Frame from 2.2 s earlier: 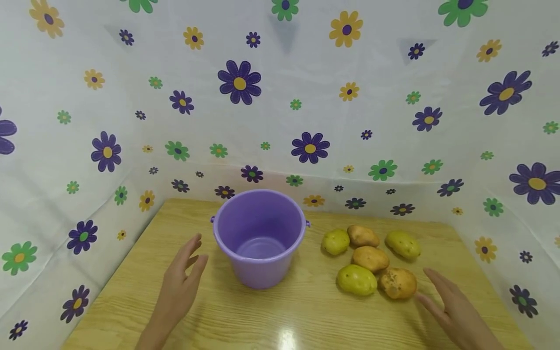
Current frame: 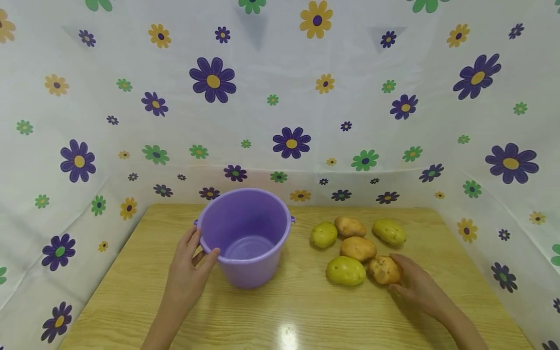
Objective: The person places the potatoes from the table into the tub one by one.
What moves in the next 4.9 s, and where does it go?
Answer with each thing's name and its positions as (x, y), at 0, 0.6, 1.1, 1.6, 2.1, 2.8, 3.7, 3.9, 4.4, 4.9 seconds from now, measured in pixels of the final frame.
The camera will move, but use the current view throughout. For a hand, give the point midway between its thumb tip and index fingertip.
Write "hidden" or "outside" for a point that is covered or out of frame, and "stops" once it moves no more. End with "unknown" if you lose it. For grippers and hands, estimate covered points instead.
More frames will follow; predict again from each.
blemished brown potato: (385, 270) (385, 269) (390, 268) (389, 256) (382, 246) (366, 231) (312, 214) (301, 214) (266, 216) (234, 224)
right hand: (386, 268) (386, 267) (390, 266) (389, 254) (383, 244) (367, 229) (318, 213) (309, 211) (278, 213) (250, 220)

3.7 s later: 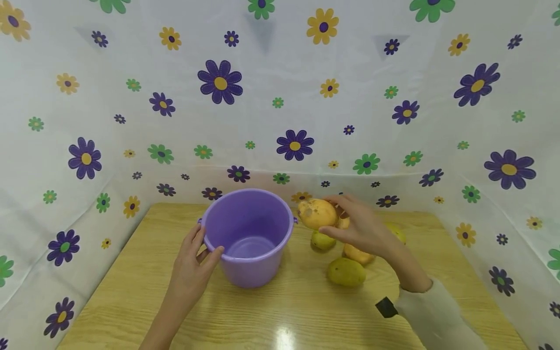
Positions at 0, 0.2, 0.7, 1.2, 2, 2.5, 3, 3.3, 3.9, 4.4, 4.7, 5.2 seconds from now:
blemished brown potato: (318, 213) (308, 212) (273, 212) (244, 218) (247, 250) stops
right hand: (321, 214) (312, 212) (281, 213) (254, 219) (242, 225) (250, 222) (266, 215) (278, 210) (305, 207) (347, 211) (371, 214) (394, 218)

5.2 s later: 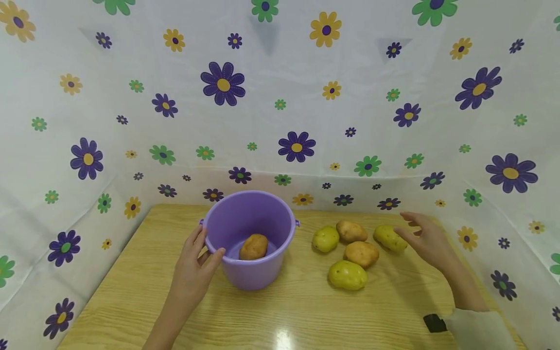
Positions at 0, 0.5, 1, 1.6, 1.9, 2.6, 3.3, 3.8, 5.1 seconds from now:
oblong yellow-green potato: (390, 238) (390, 238) (390, 237) (389, 236) (389, 236) (391, 219) (384, 188) (356, 181) (251, 210)
right hand: (396, 219) (398, 228) (395, 235) (392, 236) (391, 236) (391, 219) (384, 191) (359, 183) (259, 210)

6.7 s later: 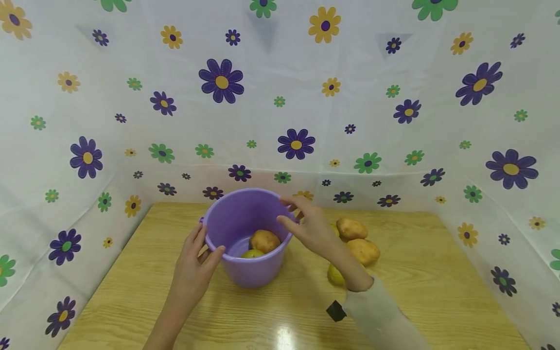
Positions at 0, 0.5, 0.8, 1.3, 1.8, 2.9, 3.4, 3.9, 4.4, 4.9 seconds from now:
right hand: (280, 209) (301, 206) (314, 206) (337, 210) (359, 214) (380, 232) (373, 243) (366, 249) stops

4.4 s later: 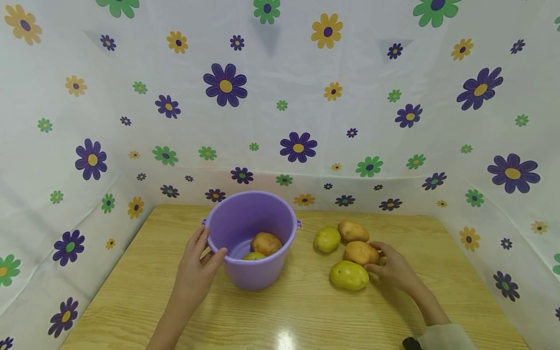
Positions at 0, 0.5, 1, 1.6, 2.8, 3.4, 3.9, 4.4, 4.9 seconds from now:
smooth brown potato: (361, 254) (362, 254) (368, 249) (381, 226) (381, 202) (346, 200) (310, 200) (272, 209) (252, 216)
right hand: (366, 253) (367, 254) (372, 250) (385, 227) (387, 205) (352, 203) (316, 202) (280, 211) (260, 216)

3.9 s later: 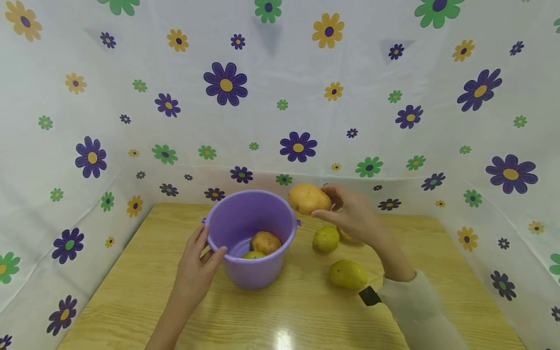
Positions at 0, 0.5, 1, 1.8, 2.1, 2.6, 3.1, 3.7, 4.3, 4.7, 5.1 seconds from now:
smooth brown potato: (310, 199) (272, 209) (252, 215) (237, 240) stops
right hand: (316, 202) (280, 210) (260, 216) (259, 218) (266, 217) (283, 213) (300, 212) (328, 215) (358, 222) (370, 227) (371, 232)

